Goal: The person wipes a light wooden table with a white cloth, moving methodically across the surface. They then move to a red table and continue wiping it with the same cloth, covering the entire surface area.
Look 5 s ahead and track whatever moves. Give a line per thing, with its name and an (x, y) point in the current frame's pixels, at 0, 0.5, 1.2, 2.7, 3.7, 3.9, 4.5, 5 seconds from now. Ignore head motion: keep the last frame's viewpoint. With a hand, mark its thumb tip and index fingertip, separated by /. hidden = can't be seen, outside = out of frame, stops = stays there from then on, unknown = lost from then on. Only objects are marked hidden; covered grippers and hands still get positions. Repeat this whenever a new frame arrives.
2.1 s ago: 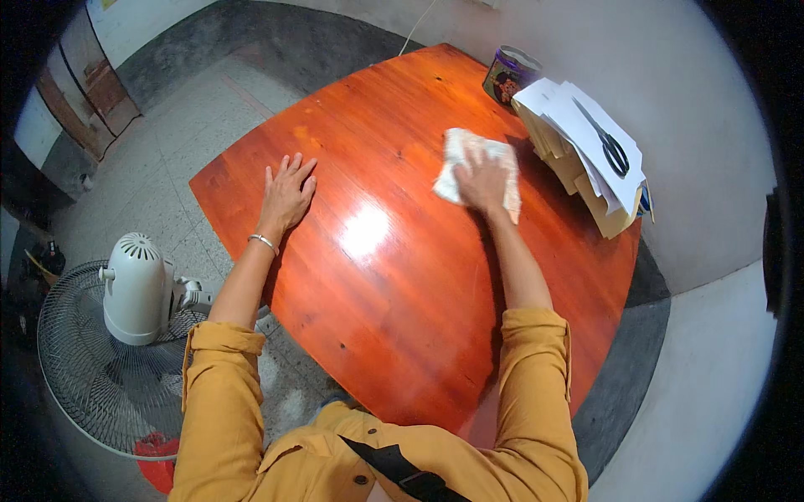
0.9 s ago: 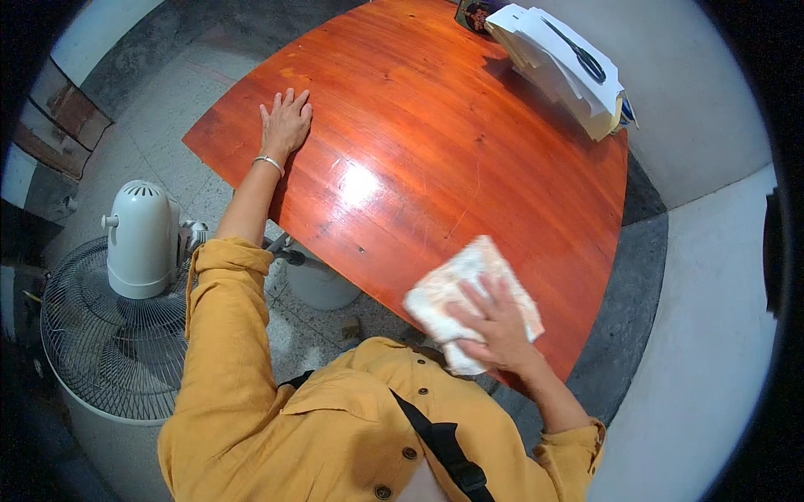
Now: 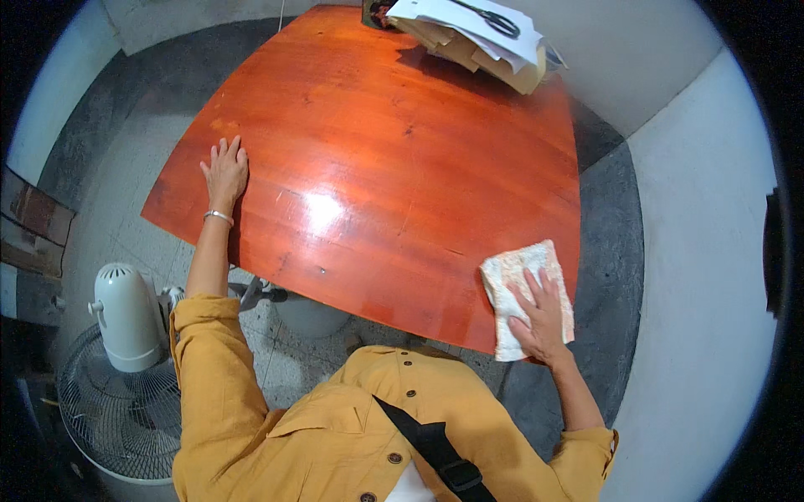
white and orange cloth: (528, 299) (495, 286) (537, 274) (561, 213) (386, 248) (392, 232) (276, 221) (313, 223)
left hand: (242, 151)/(234, 137) (240, 153)/(233, 139) (238, 154)/(231, 141) (234, 153)/(228, 139) (255, 145)/(248, 124) (371, 186)/(357, 166) (320, 228)/(296, 200) (350, 246)/(336, 208)
right hand: (506, 320)/(507, 288) (481, 307)/(477, 274) (516, 291)/(520, 258) (553, 219)/(562, 200) (368, 273)/(357, 245) (426, 216)/(421, 191) (560, 176)/(570, 172) (566, 181)/(576, 180)

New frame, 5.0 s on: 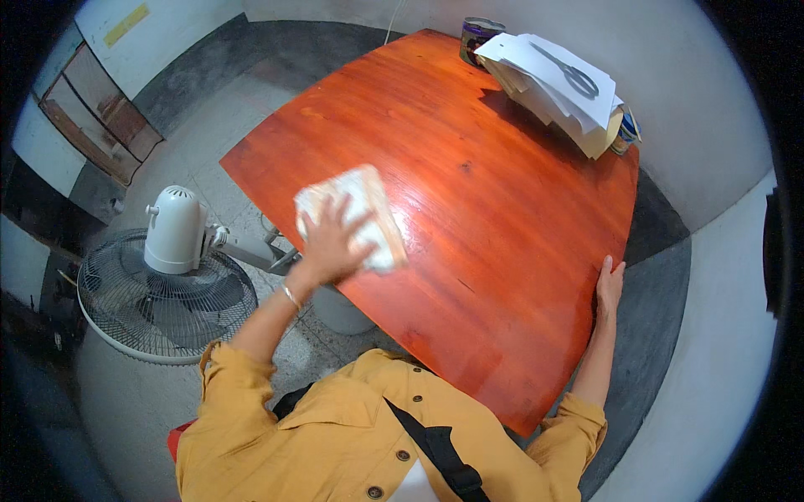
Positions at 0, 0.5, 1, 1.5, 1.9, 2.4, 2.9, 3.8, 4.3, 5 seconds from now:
white and orange cloth: (352, 220) (446, 265) (447, 218) (400, 155) (448, 234) (498, 256) (472, 163) (477, 159) (533, 150) (449, 153)
left hand: (378, 250)/(376, 214) (454, 292)/(467, 254) (462, 251)/(468, 217) (431, 182)/(425, 153) (447, 268)/(467, 235) (491, 288)/(514, 261) (490, 197)/(492, 167) (481, 161)/(479, 155) (549, 165)/(545, 147) (476, 171)/(476, 151)

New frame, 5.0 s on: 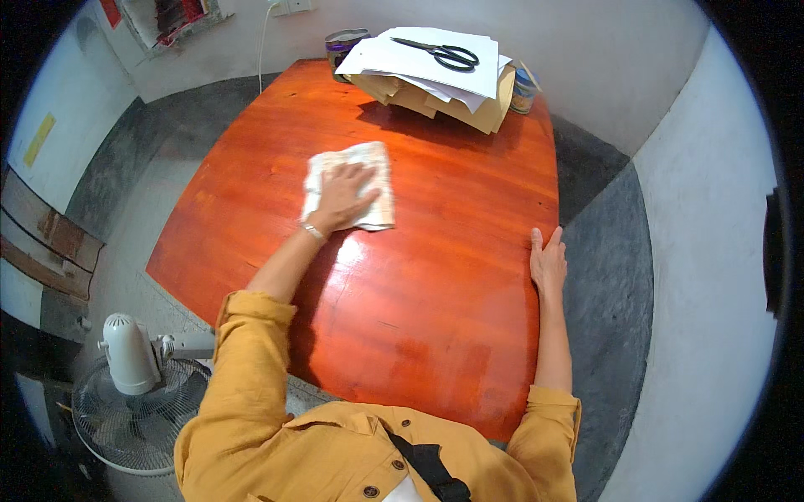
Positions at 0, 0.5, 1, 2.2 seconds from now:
white and orange cloth: (349, 188) (299, 241) (349, 282) (518, 203)
left hand: (381, 196)/(377, 174) (328, 243)/(320, 227) (371, 288)/(366, 270) (253, 248)/(235, 237)
right hand: (537, 231)/(562, 228) (540, 233)/(565, 231) (540, 233)/(567, 229) (492, 196)/(506, 174)

